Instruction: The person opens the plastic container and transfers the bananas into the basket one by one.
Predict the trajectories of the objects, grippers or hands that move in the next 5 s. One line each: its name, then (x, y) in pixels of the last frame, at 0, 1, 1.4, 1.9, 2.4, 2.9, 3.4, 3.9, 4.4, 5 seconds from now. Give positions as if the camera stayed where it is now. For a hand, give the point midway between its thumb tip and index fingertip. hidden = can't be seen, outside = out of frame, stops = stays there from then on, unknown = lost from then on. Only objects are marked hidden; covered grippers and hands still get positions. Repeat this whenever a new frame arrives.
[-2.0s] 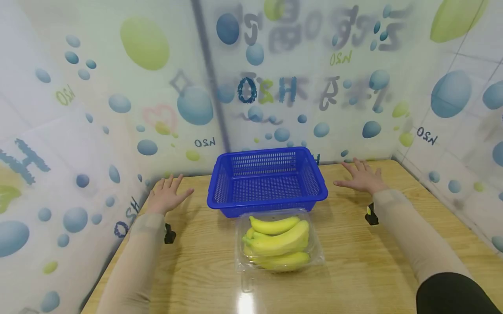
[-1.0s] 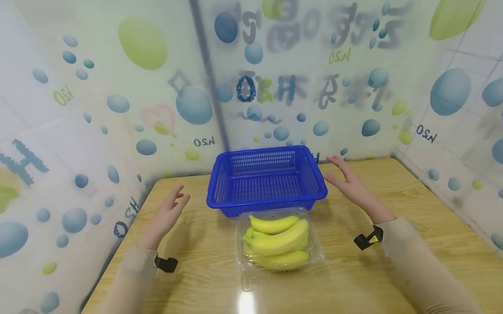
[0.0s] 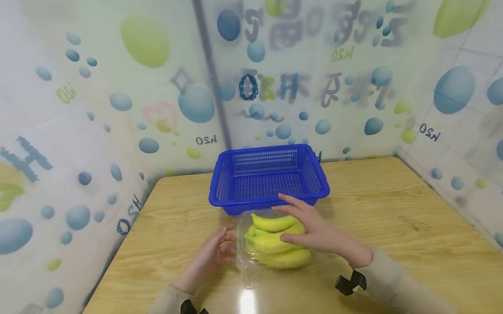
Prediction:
left hand: (226, 228) (236, 236) (236, 239) stops
right hand: (272, 223) (249, 250) (249, 251) (249, 250) (242, 249) stops

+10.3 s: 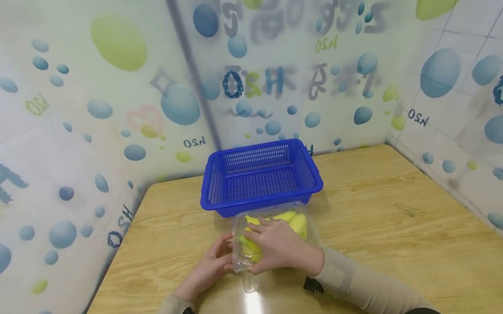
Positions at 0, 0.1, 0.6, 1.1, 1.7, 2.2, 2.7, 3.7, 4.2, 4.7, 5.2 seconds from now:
right hand: (241, 251) (241, 251) (242, 252) (241, 248) (246, 249) (255, 239) (260, 226) (266, 222) stops

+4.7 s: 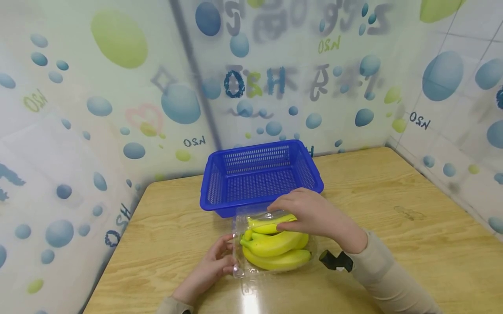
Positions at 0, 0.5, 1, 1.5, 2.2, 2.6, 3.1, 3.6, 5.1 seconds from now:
clear plastic clamshell container: (275, 238) (276, 237) (276, 240) (278, 241) (277, 242) (276, 242) (278, 246) (281, 248) (278, 264)
left hand: (231, 248) (231, 248) (232, 250) (233, 251) (231, 251) (230, 252) (230, 253) (231, 254) (219, 232)
right hand: (269, 221) (268, 221) (269, 221) (271, 217) (274, 202) (279, 194) (287, 190) (302, 189) (332, 242)

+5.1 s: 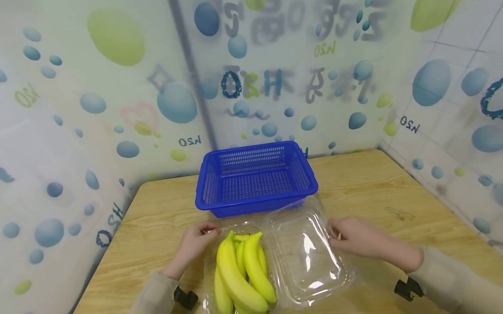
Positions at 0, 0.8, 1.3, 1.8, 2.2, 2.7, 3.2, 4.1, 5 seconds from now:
clear plastic clamshell container: (273, 263) (272, 259) (271, 253) stops
yellow banana: (234, 278) (234, 278) (234, 278) (234, 278) (234, 278) (234, 278) (234, 278) (234, 278) (236, 256)
left hand: (215, 231) (215, 224) (212, 221) (212, 219) (211, 220) (208, 228) (207, 231) stops
right hand: (326, 240) (325, 242) (323, 240) (322, 240) (318, 233) (287, 227) (253, 236) (237, 247) (231, 255)

